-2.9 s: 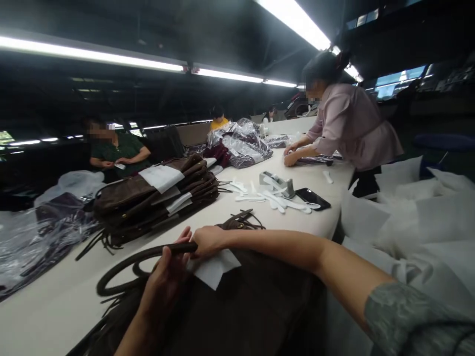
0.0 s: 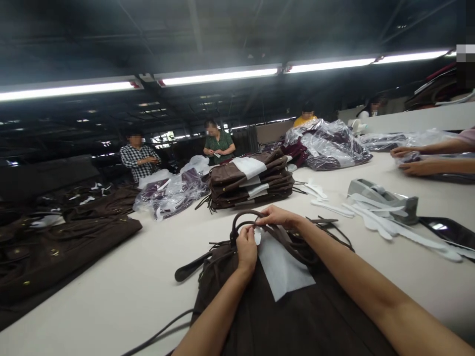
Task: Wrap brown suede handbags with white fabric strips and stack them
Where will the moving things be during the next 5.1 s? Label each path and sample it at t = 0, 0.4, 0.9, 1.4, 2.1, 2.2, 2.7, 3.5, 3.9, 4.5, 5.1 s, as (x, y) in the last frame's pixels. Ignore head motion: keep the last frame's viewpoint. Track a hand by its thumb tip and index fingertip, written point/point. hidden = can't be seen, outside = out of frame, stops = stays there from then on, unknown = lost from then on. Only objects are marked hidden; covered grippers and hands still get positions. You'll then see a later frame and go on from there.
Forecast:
brown suede handbag: (278, 311) (280, 292) (282, 266) (275, 283) (277, 284) (277, 283) (277, 284) (275, 285) (279, 285) (282, 281) (286, 279)
white serrated plastic tie: (257, 236) (246, 232) (251, 218) (257, 204) (250, 211) (249, 210) (246, 211) (252, 212) (249, 214) (265, 199) (266, 205)
left hand: (255, 224)/(254, 227) (255, 227)/(250, 227) (259, 229)/(264, 219) (247, 210)/(252, 215) (250, 208)/(252, 221) (249, 208)/(252, 221) (249, 207)/(252, 220) (256, 211)/(252, 208) (243, 202)/(251, 216) (263, 213)/(261, 197) (250, 205)/(260, 195)
right hand: (255, 224)/(256, 226) (256, 222)/(258, 227) (257, 216)/(267, 220) (252, 211)/(248, 210) (255, 210)/(243, 209) (253, 209)/(243, 208) (256, 213)/(239, 208) (254, 207)/(258, 210) (250, 203)/(253, 208) (267, 184)/(270, 190) (264, 194)/(265, 199)

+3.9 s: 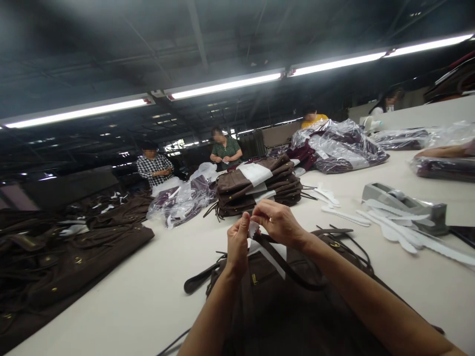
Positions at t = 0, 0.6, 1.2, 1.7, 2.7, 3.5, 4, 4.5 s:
brown suede handbag: (286, 307) (288, 303) (291, 303) (290, 303) (287, 299) (296, 296) (291, 299) (285, 295)
white serrated plastic tie: (253, 227) (270, 211) (270, 220) (265, 228) (264, 229) (272, 216) (270, 208) (238, 201)
left hand: (246, 215)/(256, 229) (267, 226)/(265, 209) (253, 219)/(263, 208) (260, 222)/(263, 232) (262, 227)/(265, 231) (270, 224)/(278, 223) (270, 224)/(272, 217) (242, 216)/(240, 205)
right hand: (253, 216)/(257, 220) (271, 197)/(274, 202) (267, 209)/(269, 213) (258, 214)/(262, 221) (258, 215)/(265, 223) (269, 198)/(275, 206) (270, 191)/(275, 200) unknown

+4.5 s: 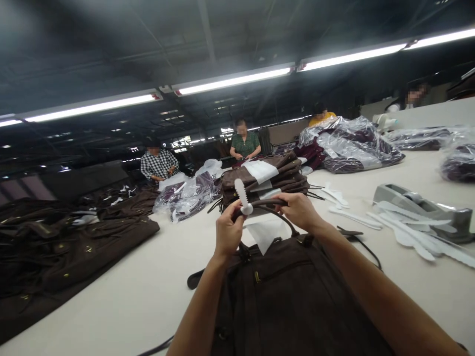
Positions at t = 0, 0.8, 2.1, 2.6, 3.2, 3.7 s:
brown suede handbag: (289, 297) (293, 301) (287, 298) (294, 298) (302, 316) (310, 339)
white fabric strip: (264, 231) (264, 231) hidden (268, 212) (264, 213) (282, 248)
white serrated plastic tie: (243, 198) (251, 222) hidden (271, 202) stops
left hand: (247, 213)/(245, 202) (254, 226)/(250, 207) (276, 245)/(280, 242) (275, 254)/(279, 254) (273, 256)/(279, 256) (274, 271)/(281, 262)

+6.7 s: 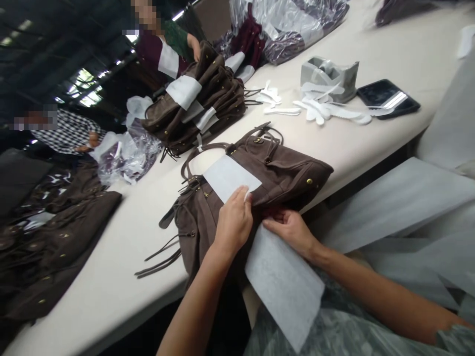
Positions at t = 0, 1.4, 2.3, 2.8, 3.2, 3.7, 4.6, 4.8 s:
brown suede handbag: (245, 193) (242, 202) (214, 192) (218, 193) (222, 193) (222, 192) stops
white fabric strip: (282, 277) (251, 231) (269, 261) stops
left hand: (251, 195)/(251, 189) (229, 246)/(239, 237) (192, 225)/(200, 214) (181, 253)/(185, 239) (187, 255)/(186, 245) (179, 267)/(187, 259) (200, 229)/(190, 250) (207, 229)/(207, 216)
right hand: (263, 221)/(261, 213) (262, 217)/(257, 218) (252, 186)/(249, 186) (269, 178)/(247, 184) (278, 177)/(253, 179) (278, 178)/(262, 189) (273, 173)/(263, 169) (273, 177)/(262, 169)

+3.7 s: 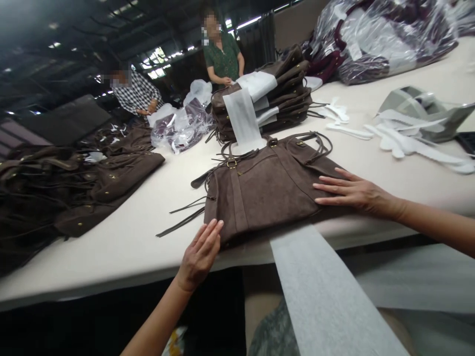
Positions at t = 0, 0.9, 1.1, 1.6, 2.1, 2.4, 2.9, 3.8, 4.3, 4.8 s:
white fabric strip: (323, 282) (323, 282) (323, 282) (323, 282) (307, 268) (277, 195) (279, 198) (278, 195) stops
left hand: (215, 244)/(225, 240) (246, 217)/(229, 233) (250, 219)/(254, 207) (276, 234)/(288, 211) (279, 233)/(290, 219) (277, 231)/(281, 233) (241, 169)/(239, 169) (265, 153)/(265, 149) (262, 185)/(272, 181) (264, 186)/(275, 183)
right hand: (338, 197)/(317, 201) (336, 190)/(319, 181) (333, 193)/(319, 182) (330, 195)/(318, 181) (324, 251)/(301, 245) (275, 187)/(291, 194) (276, 180)/(288, 186) (276, 173)/(284, 179) (278, 174)/(286, 174) (275, 175)/(284, 174)

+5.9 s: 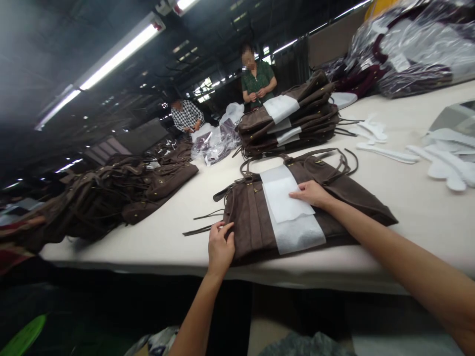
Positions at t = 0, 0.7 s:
left hand: (230, 232)/(232, 225) (294, 200)/(298, 189)

